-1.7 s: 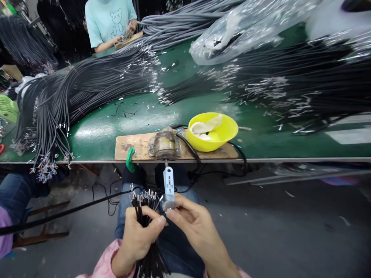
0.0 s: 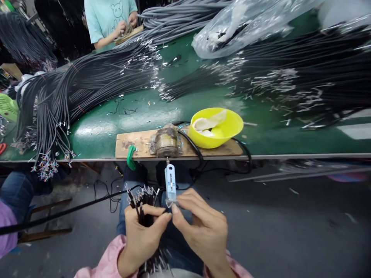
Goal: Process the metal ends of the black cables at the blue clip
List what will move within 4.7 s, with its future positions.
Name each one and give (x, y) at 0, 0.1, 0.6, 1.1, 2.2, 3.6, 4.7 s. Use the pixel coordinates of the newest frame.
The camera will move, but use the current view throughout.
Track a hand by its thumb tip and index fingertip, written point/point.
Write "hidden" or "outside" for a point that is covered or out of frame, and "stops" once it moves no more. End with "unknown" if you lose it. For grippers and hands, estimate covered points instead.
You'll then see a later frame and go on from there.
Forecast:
bundle of short black cables: (149, 236) (150, 236) (149, 236) (150, 236) (144, 228) (145, 229) (148, 229)
left hand: (167, 211)/(169, 219) (166, 210)/(169, 219) (164, 209)/(167, 220) (161, 207)/(164, 219) (169, 220)/(163, 218) (169, 216)/(166, 218) (161, 207)/(174, 208)
right hand: (173, 201)/(170, 211) (171, 203)/(169, 213) (172, 200)/(173, 212) (175, 198)/(172, 205) (178, 169)/(170, 184) (170, 192)/(169, 197) (177, 198)/(180, 211)

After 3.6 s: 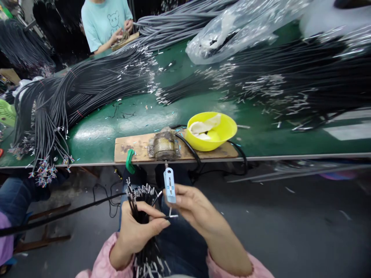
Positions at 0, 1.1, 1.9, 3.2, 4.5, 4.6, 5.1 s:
bundle of short black cables: (146, 234) (149, 234) (153, 241) (144, 235) (152, 238) stops
left hand: (169, 221)/(166, 222) (161, 211)/(174, 212) (161, 212)/(165, 227) (167, 221)/(168, 224) (164, 215)/(164, 219) (158, 210)/(160, 222) (158, 209)/(162, 228)
right hand: (169, 196)/(169, 201) (176, 202)/(180, 215) (168, 205)/(164, 210) (168, 178)/(176, 192) (166, 205)/(171, 224) (167, 206)/(167, 221) (163, 209)/(165, 217)

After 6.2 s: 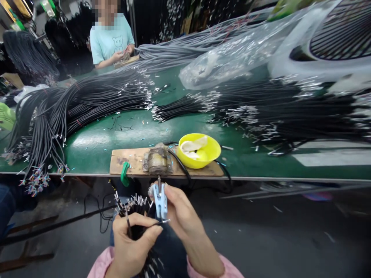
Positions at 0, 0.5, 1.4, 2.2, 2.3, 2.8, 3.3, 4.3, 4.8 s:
bundle of short black cables: (141, 239) (140, 248) (145, 257) (144, 259) (144, 259) (140, 252) (140, 256) (141, 251) (138, 238)
left hand: (157, 225)/(159, 227) (159, 232)/(162, 230) (155, 235)/(155, 237) (163, 239)/(164, 251) (160, 234)/(163, 247) (164, 239)/(163, 245) (156, 232)/(157, 242) (161, 235)/(158, 237) (159, 223)/(160, 228)
right hand: (163, 185)/(152, 196) (178, 202)/(175, 210) (160, 222)/(156, 236) (163, 225)/(164, 240) (164, 226)/(160, 235) (164, 228)/(165, 236) (164, 226)/(164, 236) (158, 223)/(155, 225) (157, 184)/(160, 201)

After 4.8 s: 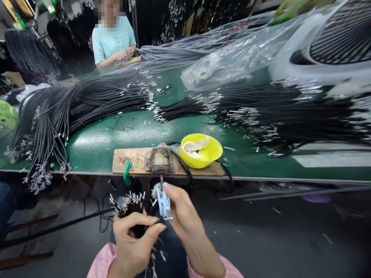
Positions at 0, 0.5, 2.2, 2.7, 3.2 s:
bundle of short black cables: (140, 236) (141, 247) outside (302, 194) outside
left hand: (162, 221)/(162, 225) (158, 226)/(159, 231) (176, 246)/(180, 230) unknown
right hand: (160, 182)/(162, 199) (166, 200)/(159, 209) unknown

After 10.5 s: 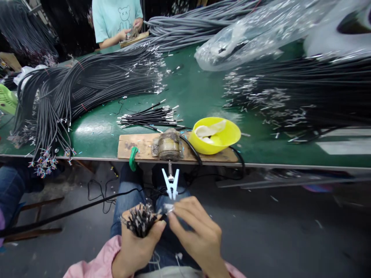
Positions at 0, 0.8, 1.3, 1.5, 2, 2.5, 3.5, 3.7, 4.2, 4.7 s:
second bundle of short black cables: (142, 230) (143, 223) (135, 222) (140, 214) (143, 218) (145, 227) (150, 228) (143, 223) (137, 212) (141, 219)
left hand: (163, 219)/(157, 230) (173, 235)/(159, 233) (166, 219)/(155, 223) (168, 210)/(159, 216) (168, 213)/(162, 222) (169, 224)/(164, 218) (167, 216)/(164, 226) (171, 218)/(164, 229) (164, 210)/(160, 213) (169, 214)/(161, 225)
right hand: (172, 208)/(166, 215) (166, 219)/(165, 229) (174, 171)/(159, 180) (173, 170)/(161, 176) (185, 182)/(166, 186) (166, 209)/(167, 216) (171, 208)/(168, 214) (171, 210)/(166, 211) (169, 168)/(160, 179) (186, 183)/(169, 193)

